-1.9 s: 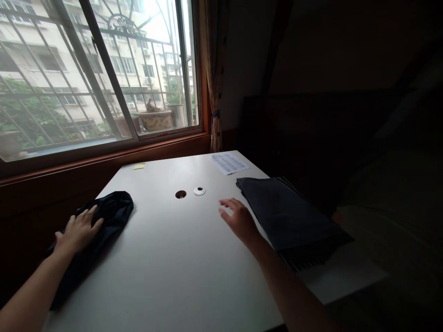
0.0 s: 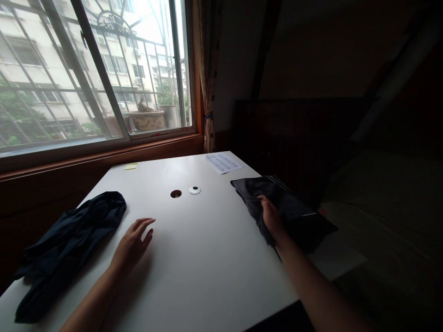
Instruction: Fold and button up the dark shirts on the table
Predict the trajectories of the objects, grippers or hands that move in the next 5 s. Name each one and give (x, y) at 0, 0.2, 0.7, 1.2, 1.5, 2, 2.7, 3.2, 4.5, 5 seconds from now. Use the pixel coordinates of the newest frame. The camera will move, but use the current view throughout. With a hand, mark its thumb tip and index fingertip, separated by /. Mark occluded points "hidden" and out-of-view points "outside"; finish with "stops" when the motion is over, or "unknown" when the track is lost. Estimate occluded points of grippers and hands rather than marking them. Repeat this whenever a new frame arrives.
dark gray polo shirt with white trim: (280, 212) (264, 212) (217, 209) (177, 207) (202, 243) (197, 252) (188, 248) (189, 263) (184, 257) (185, 258)
right hand: (261, 200)/(256, 202) (227, 211)/(225, 217) unknown

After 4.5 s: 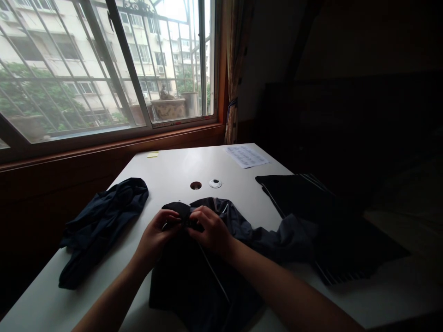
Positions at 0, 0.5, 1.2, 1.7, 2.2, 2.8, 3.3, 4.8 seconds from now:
left hand: (181, 224)/(176, 216) (183, 226)/(180, 221) (180, 222)/(178, 218) (183, 225)/(181, 216) (185, 226)/(183, 218) (186, 233)/(187, 227) (186, 233)/(187, 231) (184, 224)/(184, 220)
right hand: (187, 230)/(189, 222) (190, 225)/(188, 220) (195, 220)/(190, 218) (193, 230)/(188, 224) (197, 233)/(191, 232) (197, 231)/(193, 229) (194, 230)/(194, 230) (197, 225)/(195, 225)

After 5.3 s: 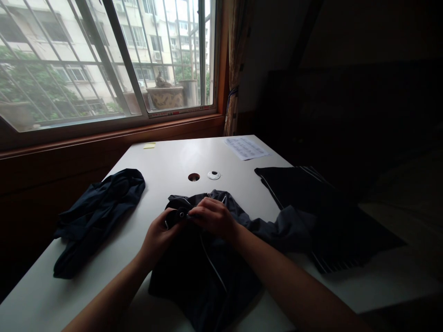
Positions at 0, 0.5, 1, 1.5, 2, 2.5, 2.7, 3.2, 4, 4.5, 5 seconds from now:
left hand: (185, 221)/(182, 219) (182, 216)/(177, 212) (182, 217)/(177, 212) (176, 210)/(171, 206) (177, 211)/(171, 206) (187, 222)/(184, 210) (187, 224)/(188, 216) (184, 224)/(186, 215) (184, 221)/(184, 225) (180, 216)/(180, 222) (174, 212)/(176, 216)
right hand: (192, 218)/(190, 216) (192, 222)/(191, 220) (191, 220)/(190, 217) (198, 212)/(194, 211) (192, 220)/(186, 218) (195, 217)/(192, 216) (195, 217)/(190, 217) (194, 220)/(191, 216) (191, 221)/(191, 221) (192, 225)/(189, 223) (206, 202)/(205, 201)

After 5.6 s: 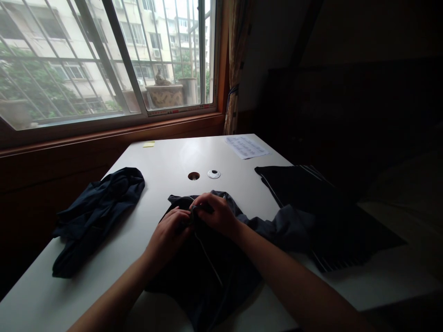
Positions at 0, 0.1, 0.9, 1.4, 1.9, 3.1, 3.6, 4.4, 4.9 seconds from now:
dark gray polo shirt with white trim: (206, 252) (205, 252) (209, 248) (213, 244) (217, 241) (181, 210) (143, 208) (96, 206) (97, 208)
left hand: (190, 227)/(191, 221) (187, 224)/(188, 222) (184, 228)/(187, 223) (178, 226)/(179, 230) (202, 244)/(200, 212) (180, 214)/(172, 201) unknown
right hand: (197, 210)/(196, 206) (199, 208)/(197, 204) (220, 186)/(219, 185) (231, 180)/(235, 180) (221, 183)/(223, 185) (192, 230)/(180, 225) (197, 210)/(190, 205) (197, 214)/(188, 214) (254, 177)/(257, 168)

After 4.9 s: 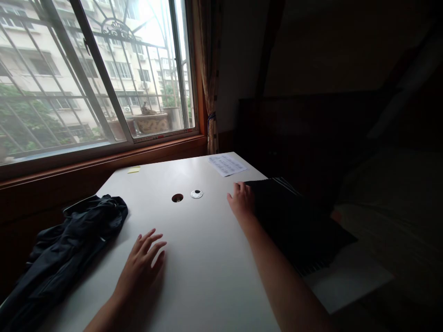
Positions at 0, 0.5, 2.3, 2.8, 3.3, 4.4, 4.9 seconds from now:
black collared shirt: (298, 221) (295, 222) (167, 238) (190, 252) (195, 244) (189, 261) (196, 259)
right hand: (230, 194)/(232, 186) (246, 190)/(251, 187) (213, 170)/(207, 172) (226, 210)/(225, 207) (237, 200)/(238, 204) (195, 229)/(195, 231) (173, 246)/(175, 245)

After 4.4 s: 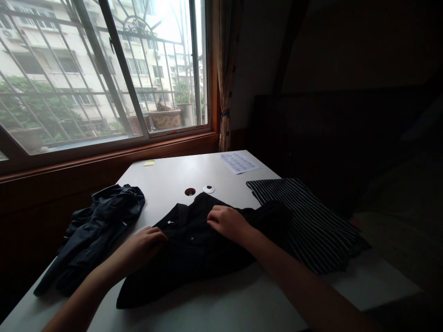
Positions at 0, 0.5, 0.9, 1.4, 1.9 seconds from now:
left hand: (163, 244)/(169, 242) (176, 235)/(175, 232) (182, 230)/(183, 231) (184, 233)/(183, 235) (185, 232)/(184, 235)
right hand: (209, 221)/(209, 223) (187, 235)/(189, 234) (192, 231)/(191, 228) (188, 230)/(185, 229) (190, 227)/(188, 229)

